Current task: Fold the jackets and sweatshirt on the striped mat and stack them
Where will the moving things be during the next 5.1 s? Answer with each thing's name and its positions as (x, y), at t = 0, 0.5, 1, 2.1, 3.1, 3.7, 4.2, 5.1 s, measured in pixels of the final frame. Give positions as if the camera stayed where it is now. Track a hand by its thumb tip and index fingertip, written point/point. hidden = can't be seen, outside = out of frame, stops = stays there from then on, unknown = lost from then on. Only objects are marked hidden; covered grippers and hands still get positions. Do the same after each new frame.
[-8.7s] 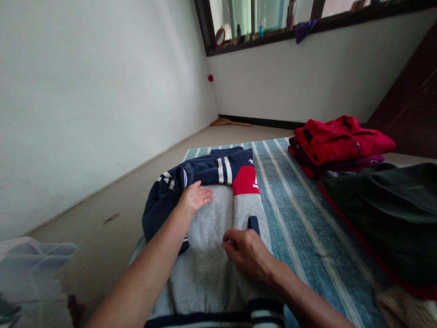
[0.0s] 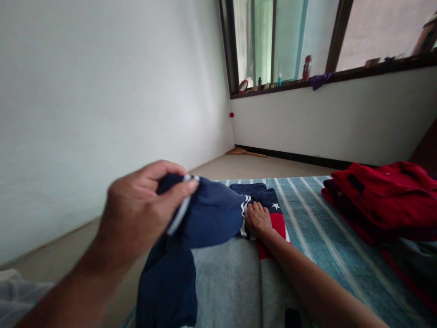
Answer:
navy, grey and red sweatshirt: (222, 269) (222, 265) (226, 269) (226, 260) (219, 259) (225, 273) stops
right hand: (246, 213)/(248, 206) (256, 194)/(256, 195) (259, 193)/(259, 195) (259, 193)/(259, 194) (248, 210)/(249, 204) (241, 230)/(246, 216) (243, 267)/(247, 242) outside

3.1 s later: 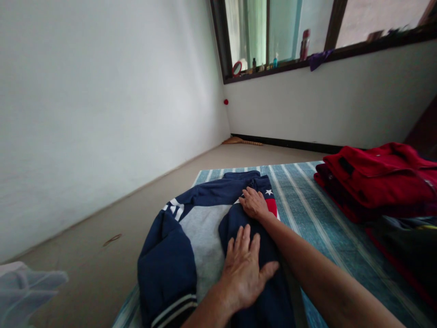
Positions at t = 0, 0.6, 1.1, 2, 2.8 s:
navy, grey and red sweatshirt: (215, 244) (221, 256) stops
left hand: (272, 259)/(257, 232) outside/(282, 291) outside outside outside
right hand: (241, 198)/(243, 192) (233, 217)/(238, 203) (234, 250)/(238, 228) outside/(247, 301) outside

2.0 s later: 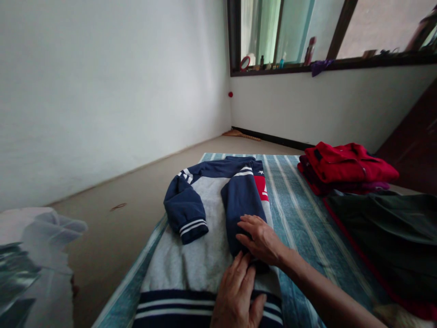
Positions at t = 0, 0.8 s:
left hand: (258, 295)/(256, 267) (249, 305)/(250, 277)
right hand: (238, 234)/(235, 225) (249, 272)/(242, 256)

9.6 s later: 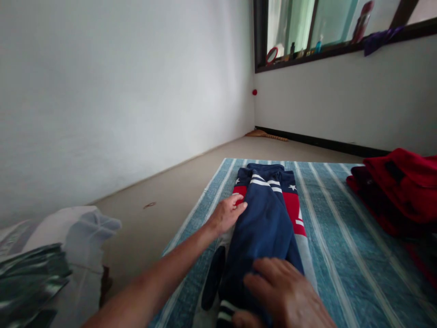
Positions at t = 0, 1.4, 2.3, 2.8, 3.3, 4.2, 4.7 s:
navy, grey and red sweatshirt: (261, 232) (261, 260) (261, 260) (261, 260) (261, 260) (263, 250) (264, 253)
left hand: (246, 204)/(247, 197) outside outside outside outside outside/(256, 294) (220, 288)/(220, 271)

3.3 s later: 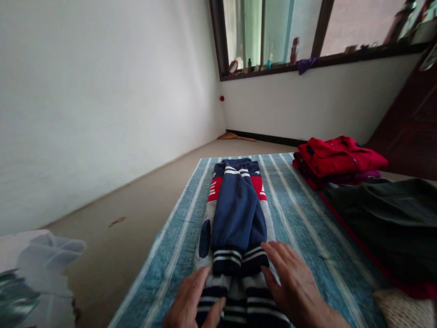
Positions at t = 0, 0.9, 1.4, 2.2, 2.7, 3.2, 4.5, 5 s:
left hand: (218, 301)/(211, 267) (233, 263)/(233, 237) (208, 241)/(207, 236) (214, 247)/(214, 239) (216, 246)/(216, 239) (221, 252)/(222, 241) (228, 255)/(229, 240) (212, 247)/(211, 240)
right hand: (266, 267)/(257, 248) (269, 244)/(259, 239) (263, 228)/(264, 227) (268, 222)/(265, 220) (262, 217)/(262, 209) (267, 214)/(267, 204) (251, 249)/(249, 228) (252, 230)/(251, 218)

